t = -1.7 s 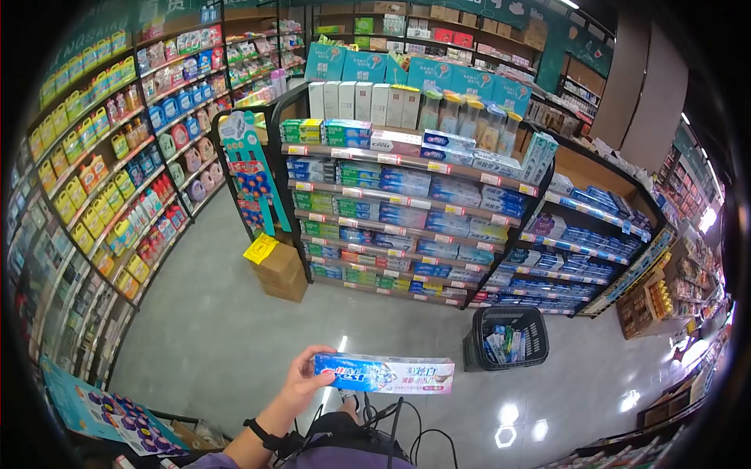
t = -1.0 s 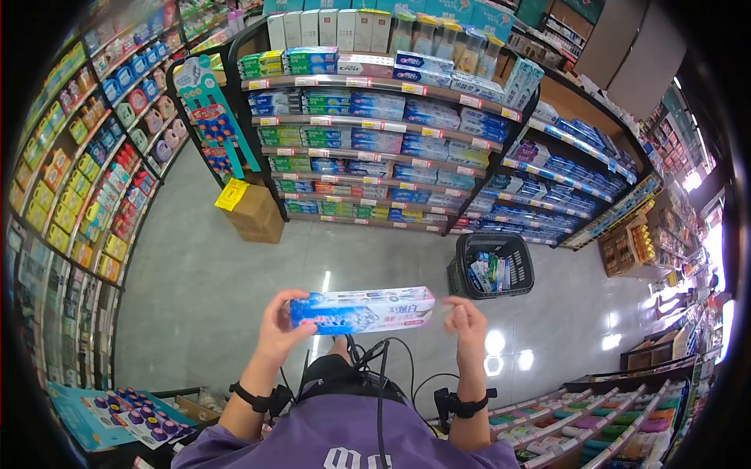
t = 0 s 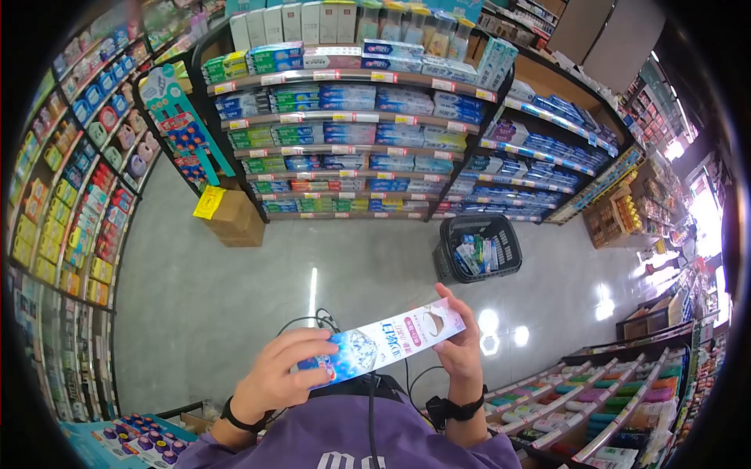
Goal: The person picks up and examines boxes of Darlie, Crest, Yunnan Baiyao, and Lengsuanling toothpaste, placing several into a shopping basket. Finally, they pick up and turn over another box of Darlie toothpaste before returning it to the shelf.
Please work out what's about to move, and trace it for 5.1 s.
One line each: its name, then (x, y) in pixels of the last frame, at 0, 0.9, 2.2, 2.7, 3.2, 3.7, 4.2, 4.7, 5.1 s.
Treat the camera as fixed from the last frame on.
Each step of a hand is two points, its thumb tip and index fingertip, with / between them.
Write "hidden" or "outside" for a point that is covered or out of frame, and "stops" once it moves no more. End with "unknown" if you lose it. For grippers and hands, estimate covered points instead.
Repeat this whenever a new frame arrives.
blue and white Crest toothpaste box: (381, 342) (384, 342) (419, 335) (461, 328) (501, 305) (501, 294) (498, 280) (506, 271) (515, 263)
left hand: (323, 373)/(329, 371) (338, 367)/(323, 328) (382, 338)/(372, 307) (433, 321)/(428, 298) (480, 292)/(475, 275) (482, 278)/(479, 266) (478, 265)/(474, 255) (489, 253)/(484, 244) (498, 246)/(493, 238)
right hand: (431, 348)/(450, 294) (444, 347)/(445, 315) (469, 340)/(465, 326) (498, 339)/(494, 329) (531, 322)/(527, 316) (530, 311)/(526, 306) (529, 295)/(524, 292) (535, 288)/(531, 285) (544, 281)/(539, 278)

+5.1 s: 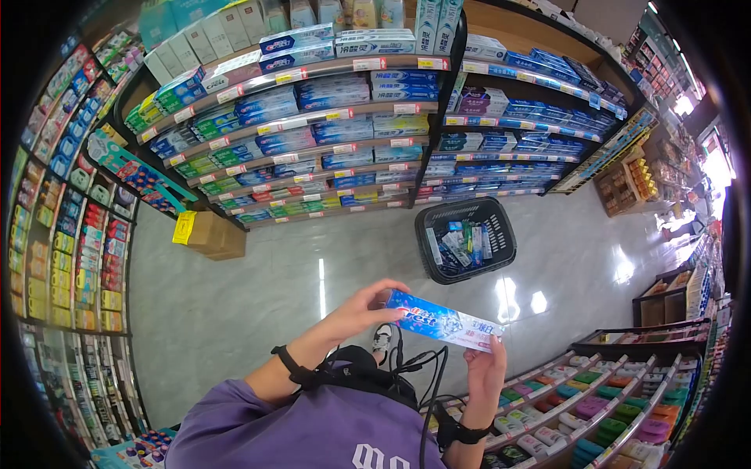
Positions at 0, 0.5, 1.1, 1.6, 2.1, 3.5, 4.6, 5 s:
blue and white Crest toothpaste box: (445, 322) (456, 304) (468, 292) (483, 277) (459, 267) (388, 273) (455, 266) (511, 277)
left hand: (404, 315)/(410, 293) (422, 297)/(426, 277) (438, 280)/(441, 264) (447, 262)/(450, 248) (413, 262)/(417, 241) (328, 286)/(327, 258) (405, 254)/(407, 234) (476, 250)/(477, 240)
right hand: (496, 337)/(491, 330) (508, 321)/(502, 315) (517, 311)/(509, 308) (530, 299)/(523, 295) (514, 279)/(508, 272) (447, 269)/(441, 259) (516, 282)/(502, 275) (556, 294)/(545, 287)

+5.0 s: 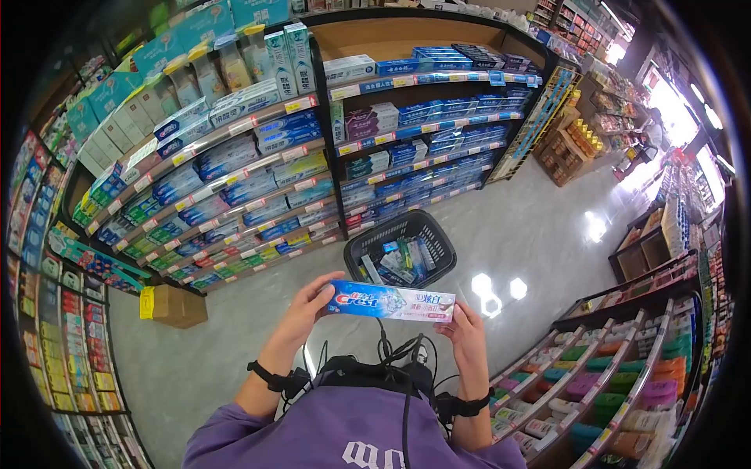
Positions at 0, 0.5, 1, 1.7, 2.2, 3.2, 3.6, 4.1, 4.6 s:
blue and white Crest toothpaste box: (391, 303) (460, 300) (426, 320) (374, 301) (344, 309) (259, 307) (232, 239) (226, 157) hidden
left hand: (334, 288)/(343, 275) (419, 284)/(422, 274) (372, 332)/(376, 318) outside unknown
right hand: (457, 306)/(445, 300) (510, 303)/(500, 299) (479, 298)/(468, 286) (430, 300)/(421, 289) (397, 317)/(391, 303) (309, 302)/(309, 283) (270, 240)/(274, 215) (258, 156)/(261, 140) (263, 152)/(267, 146)

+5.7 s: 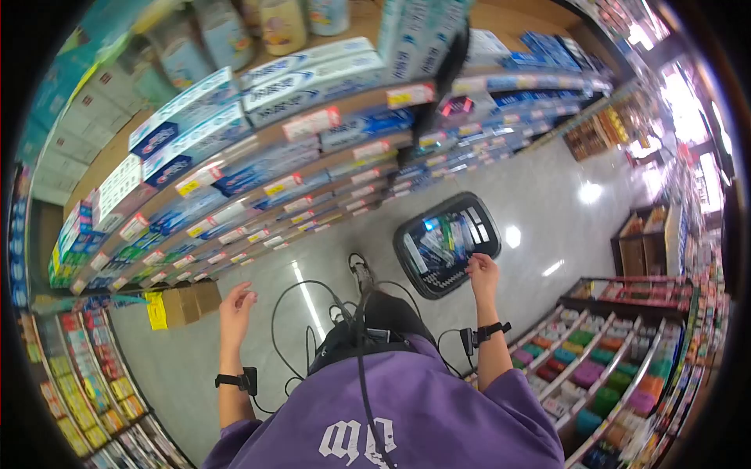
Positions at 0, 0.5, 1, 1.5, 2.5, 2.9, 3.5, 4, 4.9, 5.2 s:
white and teal Lengsuanling toothpaste box: (415, 253) (415, 253) (415, 253) (413, 249) (408, 262) (304, 399) (253, 416) (286, 388) (363, 388) (334, 394)
left hand: (251, 296)/(249, 283) (272, 297)/(272, 293) (225, 377)/(217, 377) (238, 383)/(227, 384) (242, 351)/(244, 336) (245, 440)/(223, 409) outside unknown
right hand: (471, 259)/(471, 255) (464, 282)/(463, 284) (421, 269)/(420, 268) (419, 266)/(415, 260) (458, 309)/(449, 270) (362, 441)/(332, 404) outside/(257, 456) outside/(276, 426) outside/(316, 423) (363, 467)/(366, 389)

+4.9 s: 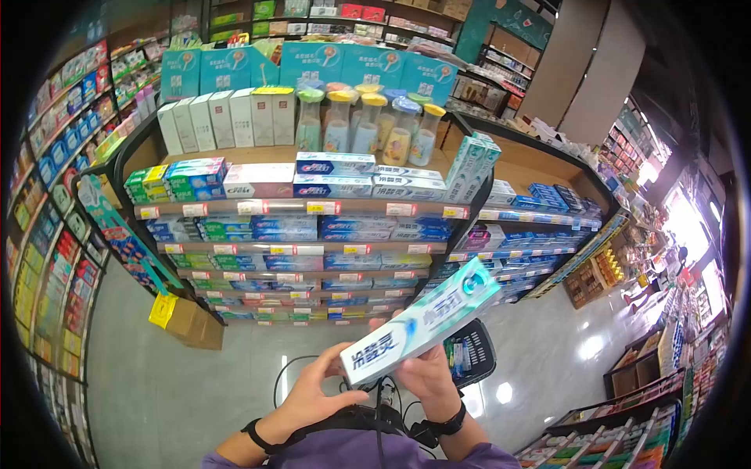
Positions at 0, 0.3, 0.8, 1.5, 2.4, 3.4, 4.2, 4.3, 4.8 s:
white and teal Lengsuanling toothpaste box: (420, 324) (393, 337) (391, 353) (429, 359) (520, 373) (532, 403) (542, 397) (543, 401) (538, 402)
left hand: (365, 397)/(351, 345) (329, 371)/(319, 330) (328, 375)/(322, 328) (373, 382)/(369, 340) (490, 402)/(494, 365) (511, 440)/(521, 437) (528, 424)/(522, 401) (529, 413)/(516, 394) (530, 409)/(516, 383)
right hand: (402, 364)/(405, 304) (422, 359)/(433, 300) (447, 366)/(447, 330) (500, 360)/(478, 337) (573, 372)/(554, 349) (557, 381)/(567, 377) (579, 396)/(577, 364) (589, 398)/(582, 363) (577, 396)/(566, 388)

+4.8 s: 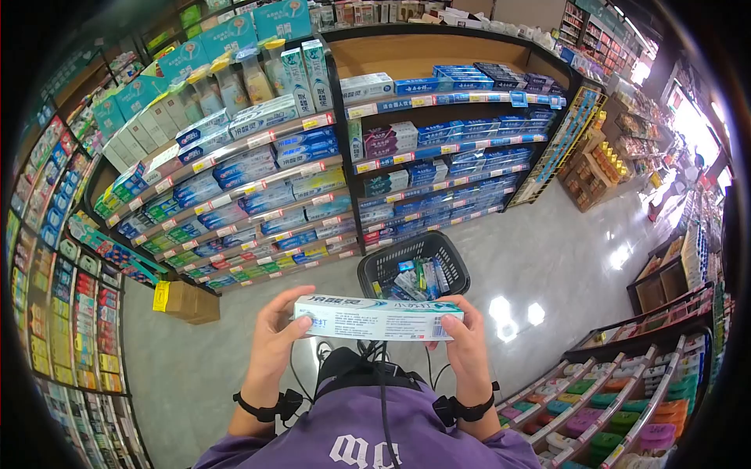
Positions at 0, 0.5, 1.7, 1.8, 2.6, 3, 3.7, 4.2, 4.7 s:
white and teal Lengsuanling toothpaste box: (378, 319) (416, 323) (235, 296) (232, 292) (251, 218) (219, 206) (227, 109) (261, 69) (289, 65)
left hand: (309, 320)/(306, 283) (389, 385)/(399, 310) (216, 281)/(239, 277) (213, 279)/(235, 274) (219, 266)/(204, 231) (217, 237)/(219, 207) (235, 120)/(230, 113) (269, 76)/(261, 71) (290, 71)/(288, 67)
right hand: (444, 317)/(437, 304) (437, 296)/(413, 292) (225, 320)/(210, 265) (222, 314)/(208, 260) (305, 208)/(297, 204) (218, 213)/(223, 181) (294, 110)/(294, 91) (315, 73)/(329, 52) (295, 70)/(294, 55)

